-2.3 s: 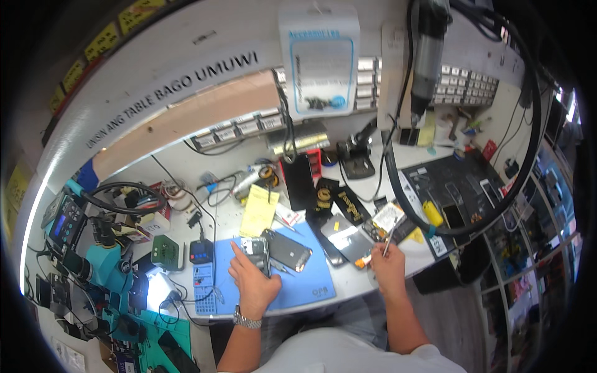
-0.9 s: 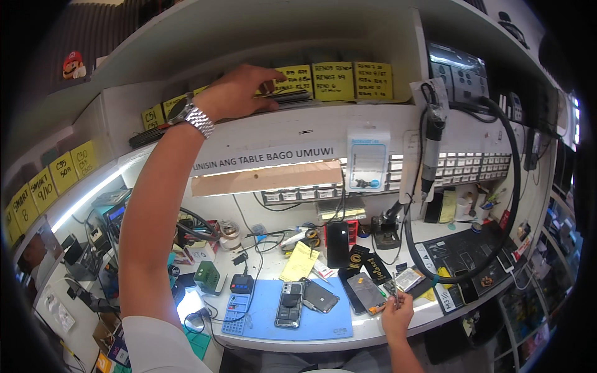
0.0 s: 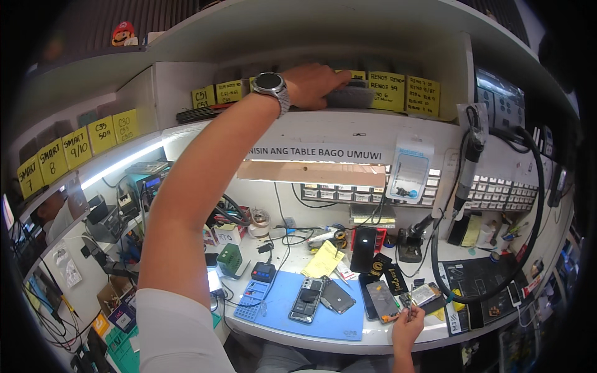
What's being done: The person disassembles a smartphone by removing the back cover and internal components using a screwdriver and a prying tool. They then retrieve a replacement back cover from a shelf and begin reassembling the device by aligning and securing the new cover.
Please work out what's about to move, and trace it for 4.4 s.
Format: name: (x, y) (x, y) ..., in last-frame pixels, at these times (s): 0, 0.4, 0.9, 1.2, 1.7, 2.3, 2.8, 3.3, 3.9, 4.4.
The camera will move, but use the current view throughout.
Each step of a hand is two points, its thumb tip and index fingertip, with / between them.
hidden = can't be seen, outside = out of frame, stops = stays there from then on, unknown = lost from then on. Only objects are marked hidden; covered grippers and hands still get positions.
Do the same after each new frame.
grey wrapped parts packet: (347, 95) (353, 66) (264, 84) (261, 86) (270, 90) (263, 89) (268, 81) (258, 52) hidden hidden
stack of red and grey parts packets: hidden (255, 105) (255, 105) (255, 105) (255, 105) (260, 102) (266, 95) (261, 68) (190, 34) (154, 23)
left hand: (326, 102)/(339, 84) (325, 74)/(336, 46) (244, 88)/(256, 68) (243, 98)/(249, 80) (257, 91)/(254, 87) (250, 108)/(264, 81) (249, 106)/(263, 74) (237, 83)/(236, 43) unknown

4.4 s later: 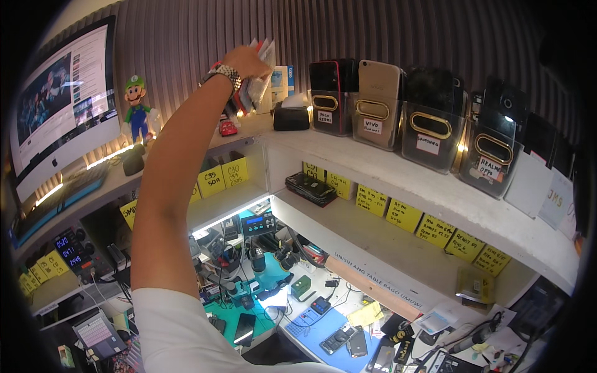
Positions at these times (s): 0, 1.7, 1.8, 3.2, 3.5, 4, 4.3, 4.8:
stack of red and grey parts packets: (258, 79) (251, 113) (252, 113) (282, 120) (282, 120) (282, 117) (293, 112) (291, 114)
black tissue holder: (291, 117) (291, 117) (291, 117) (200, 135) stops
left hand: (264, 75)/(251, 72) (276, 94)/(270, 93) (280, 93)/(273, 91) (186, 146)/(203, 122) (272, 80)/(258, 82) (296, 101)/(292, 107) (310, 94)/(307, 105) (303, 92)/(299, 94)
right hand: outside (387, 372)/(399, 366) (388, 372)/(399, 366) (386, 366)/(396, 362) (390, 362)/(399, 358) outside/(400, 372) stops

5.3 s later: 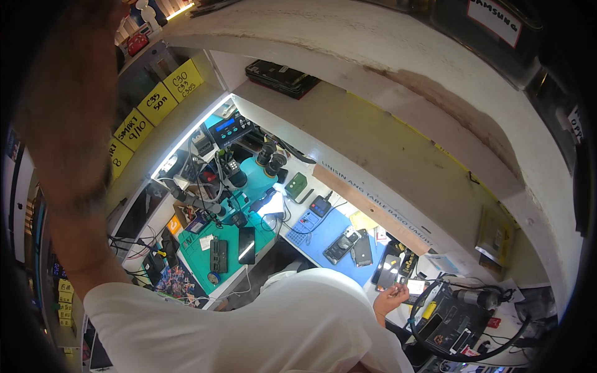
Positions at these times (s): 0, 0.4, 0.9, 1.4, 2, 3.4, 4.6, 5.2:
thin metal prying tool: (399, 281) (395, 268) (393, 273) (393, 268) (394, 265) (394, 273) (392, 270) (359, 282)
stack of black phone frames: (282, 78) (267, 74) (239, 87) (257, 79) (239, 108) outside hidden hidden
right hand: (391, 284)/(402, 280) (390, 276)/(401, 272) (387, 281)/(399, 278) (389, 275)/(399, 272) (390, 274)/(401, 270) (386, 280)/(397, 277) (383, 273)/(395, 272) (357, 286)/(362, 286)

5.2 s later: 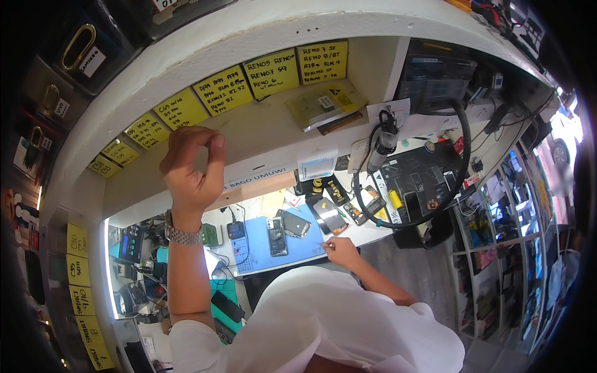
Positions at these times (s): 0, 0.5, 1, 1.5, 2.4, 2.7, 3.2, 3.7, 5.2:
thin metal prying tool: (322, 243) (340, 241) (343, 243) (340, 241) hidden hidden hidden hidden (375, 230)
left hand: (217, 138)/(214, 140) (221, 130)/(216, 129) (222, 47)/(214, 34) (256, 34)/(252, 21) (223, 45)/(227, 31) (220, 52)/(226, 36) (221, 52)/(228, 35) (215, 59)/(224, 39) (290, 232)/(286, 236)
right hand: (323, 248)/(328, 244) (344, 249)/(346, 248) (348, 249)/(349, 248) (340, 249)/(345, 249) (258, 57)/(260, 46) (269, 21)/(268, 3) (264, 60)/(260, 44) (253, 62)/(257, 50) (356, 229)/(352, 227)

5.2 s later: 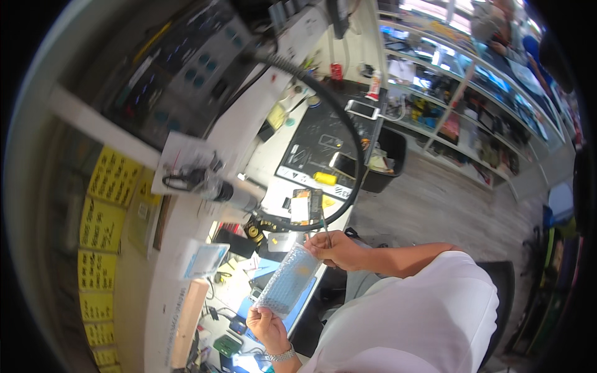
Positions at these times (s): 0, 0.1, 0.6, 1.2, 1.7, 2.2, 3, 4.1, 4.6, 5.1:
opened smartphone body: (264, 300) (264, 300) (264, 300) (264, 300) (264, 300) (264, 300) (253, 298) (270, 311) (278, 309) (282, 309)
thin metal prying tool: (326, 233) (306, 245) (342, 250) (355, 241) (328, 240) (327, 244) (325, 251) (296, 280) (290, 277) (288, 279)
replacement screen with blue backing: (289, 283) (285, 289) (327, 301) (329, 272) (308, 279) (339, 281) (300, 258) (279, 299) (280, 300) (284, 302)
bubble wrap sleeve: (286, 283) (282, 290) (325, 302) (232, 328) (248, 326) stops
left hand: (262, 305)/(263, 311) (261, 310)/(263, 311) (313, 330)/(310, 326) (245, 347)/(245, 345) (298, 300)/(281, 297) (318, 295)/(314, 287) (266, 298)/(255, 303) (280, 316)/(265, 307) (287, 313)/(269, 303) (292, 312)/(272, 302)
right hand: (309, 251)/(305, 252) (307, 263)/(303, 261) (339, 271)/(339, 270) (340, 253)/(340, 254) (316, 259)/(314, 258) (329, 286)/(324, 287) (312, 270)/(311, 265) (295, 301)/(296, 299) (297, 296)/(291, 294) (300, 296)/(290, 292)

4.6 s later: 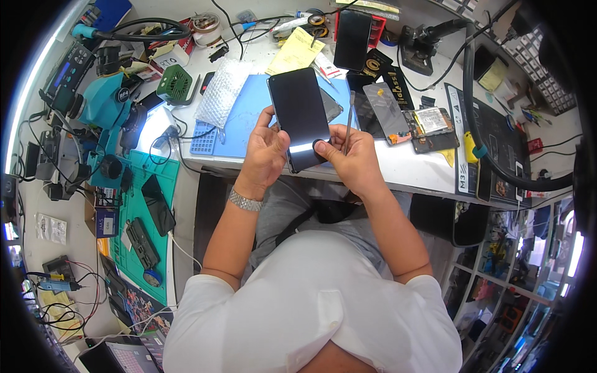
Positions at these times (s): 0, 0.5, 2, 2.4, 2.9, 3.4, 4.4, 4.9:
opened smartphone body: (278, 121) (281, 127) (264, 139) (293, 118) (315, 174) (316, 182) (315, 220) (307, 216)
thin metal prying tool: (349, 123) (343, 121) (291, 197) (359, 154) (374, 140) (375, 141) (346, 190) (321, 182)
replacement screen with blue backing: (300, 118) (299, 126) (276, 127) (306, 101) (310, 152) (313, 161) (322, 190) (303, 186)
left hand: (284, 133)/(283, 103) (290, 141)/(287, 108) (256, 145)/(282, 108) (290, 134)/(253, 118) (276, 180)/(276, 145) (309, 210)/(298, 167) (314, 210)/(313, 196) (308, 204)/(305, 176)
right hand: (315, 145)/(314, 135) (317, 151)/(316, 133) (308, 183)/(297, 157) (324, 147)/(325, 130) (350, 146)/(340, 146) (354, 150)/(344, 151) (335, 206)/(333, 195) (330, 190)/(325, 181)

